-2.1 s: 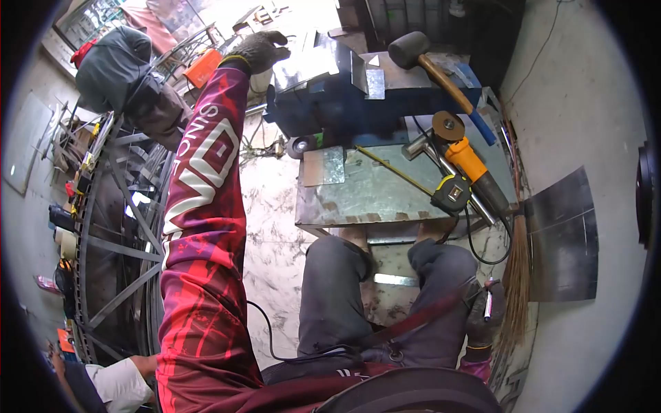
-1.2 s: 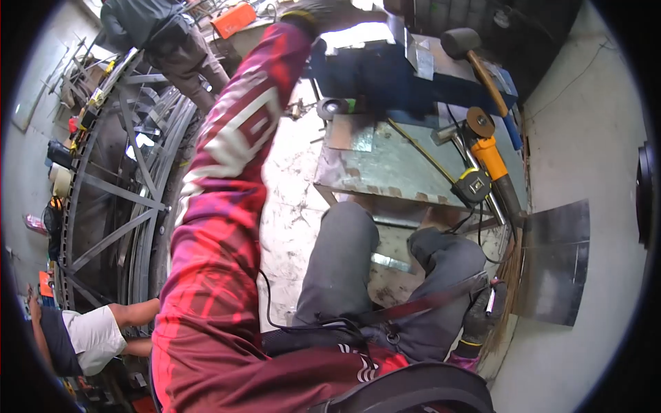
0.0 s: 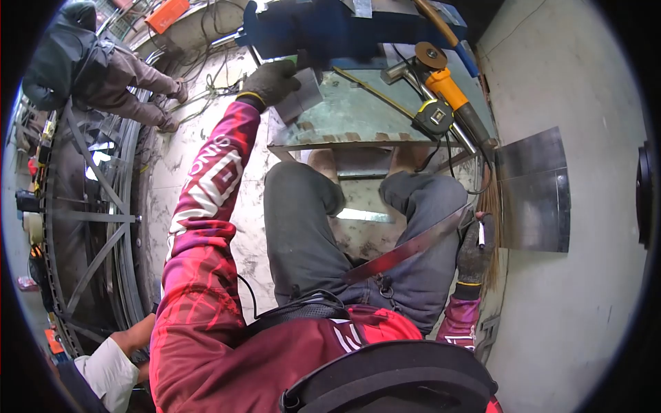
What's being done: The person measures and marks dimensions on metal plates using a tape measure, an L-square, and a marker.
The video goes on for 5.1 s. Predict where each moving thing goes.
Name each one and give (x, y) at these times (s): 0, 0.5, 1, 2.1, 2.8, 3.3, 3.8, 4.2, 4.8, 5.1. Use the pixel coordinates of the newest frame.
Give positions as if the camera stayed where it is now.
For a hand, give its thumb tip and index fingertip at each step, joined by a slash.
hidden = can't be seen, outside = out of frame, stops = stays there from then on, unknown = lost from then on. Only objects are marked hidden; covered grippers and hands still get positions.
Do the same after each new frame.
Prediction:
square galvanized metal plate: (297, 96) (352, 144) (360, 129) stops
steel L-square: (411, 247) (416, 246) (424, 239) (488, 104) stops
yellow and black tape measure: (433, 118) (433, 118) (433, 118) (433, 118) (433, 118) (434, 117) (432, 119) (419, 119) stops
white marker with red label: (481, 232) (485, 232) (502, 236) hidden (500, 194) (455, 117) (442, 109) (427, 131) (426, 131) (427, 124)
left hand: (295, 84)/(291, 77) (354, 165)/(352, 163) (363, 149)/(364, 153) (337, 140)/(335, 139) (341, 147)/(350, 116) (341, 132)/(335, 104) (326, 116)/(322, 108) (334, 116)/(331, 94) (345, 147)/(346, 115) (347, 141)/(349, 110)
right hand: (476, 225)/(478, 217) (480, 223)/(479, 217) (494, 224)/(497, 219) (493, 93)/(501, 102) (496, 178)/(500, 176) (442, 119)/(456, 95) (426, 118)/(439, 93) (426, 126)/(426, 106) (421, 130)/(420, 109) (418, 125)/(419, 103)

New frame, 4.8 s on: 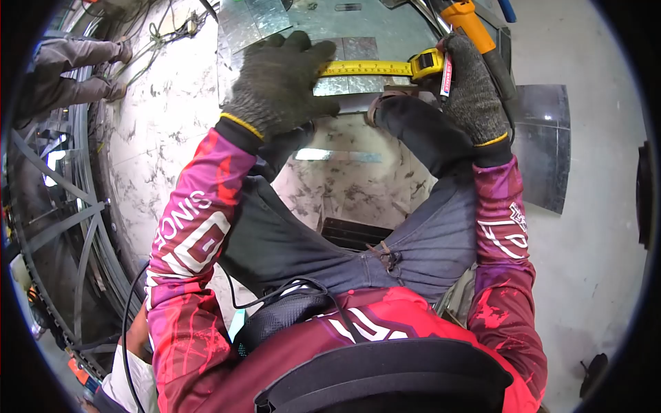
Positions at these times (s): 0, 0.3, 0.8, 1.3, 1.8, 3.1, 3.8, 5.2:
yellow and black tape measure: (427, 64) (427, 57) (428, 66) (441, 66) (452, 66) (458, 70) stops
white marker with red label: (446, 77) (449, 69) (451, 81) (405, 66) (376, 67) (378, 81) (383, 79) (371, 76)
left hand: (327, 96)/(325, 50) (328, 86)/(329, 40) (316, 69)/(312, 58) (319, 66)/(310, 65) stops
right hand: (438, 74)/(441, 46) (433, 67)/(439, 38) (443, 74)/(439, 41) (395, 67)/(397, 26) (373, 75)/(364, 33) (376, 83)/(371, 49) (383, 86)/(377, 56) (373, 71)/(363, 47)

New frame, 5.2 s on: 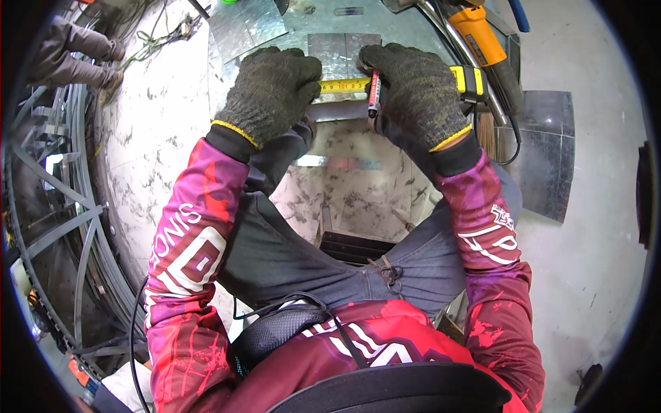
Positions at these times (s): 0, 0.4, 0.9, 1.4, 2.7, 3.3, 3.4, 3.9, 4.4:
right hand: (375, 86)/(366, 59) (377, 86)/(366, 63) (387, 99)/(372, 62) (378, 100)/(362, 62) (379, 85)/(364, 53) (376, 86)/(364, 60) (377, 87)/(364, 60) stops

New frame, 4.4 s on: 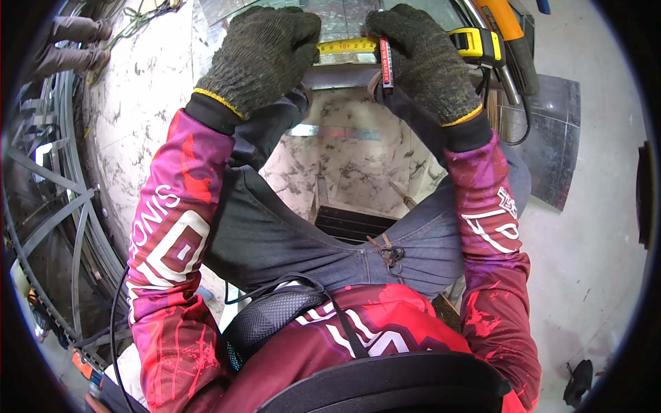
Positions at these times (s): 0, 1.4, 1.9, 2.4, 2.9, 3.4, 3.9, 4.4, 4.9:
white marker with red label: (386, 63) (423, 52) (422, 56) (418, 57) (412, 58) (415, 56) (413, 58) (403, 65) (386, 75)
right hand: (383, 56)/(371, 22) (368, 58)/(374, 38) (372, 58)/(377, 37) (371, 60)/(376, 38) (368, 61)/(372, 44) (367, 55)/(382, 43) (365, 55)/(380, 43) (361, 66)/(371, 47) (350, 80)/(356, 49)

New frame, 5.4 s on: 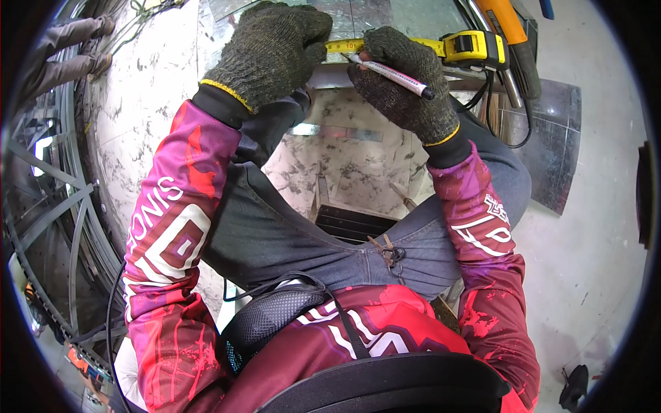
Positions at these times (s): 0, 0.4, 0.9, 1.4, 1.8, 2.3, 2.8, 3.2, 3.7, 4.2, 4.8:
white marker with red label: (389, 75) (388, 76) (390, 75) (390, 75) (394, 75) (431, 73) (423, 77) (417, 76) (416, 76) (413, 76) (411, 76)
right hand: (354, 81)/(363, 46) (354, 79)/(362, 45) (353, 80)/(363, 46) (353, 80)/(362, 45) (356, 78)/(366, 50) (390, 73)/(405, 44) (380, 79)/(391, 45) (377, 81)/(389, 44) stops

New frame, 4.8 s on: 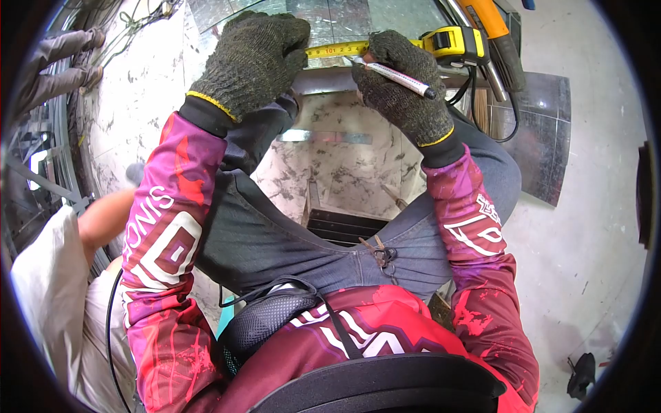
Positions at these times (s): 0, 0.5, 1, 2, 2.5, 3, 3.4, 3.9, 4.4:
white marker with red label: (390, 76) (393, 76) (398, 77) (377, 75) (375, 75) (379, 76) (398, 71) stops
right hand: (354, 82)/(365, 47) (355, 83)/(366, 49) (357, 83)/(366, 49) (340, 80)/(350, 50) (338, 82)/(347, 54) (340, 81)/(352, 51) (355, 76)/(364, 46) (354, 81)/(363, 48) (352, 82)/(360, 52)

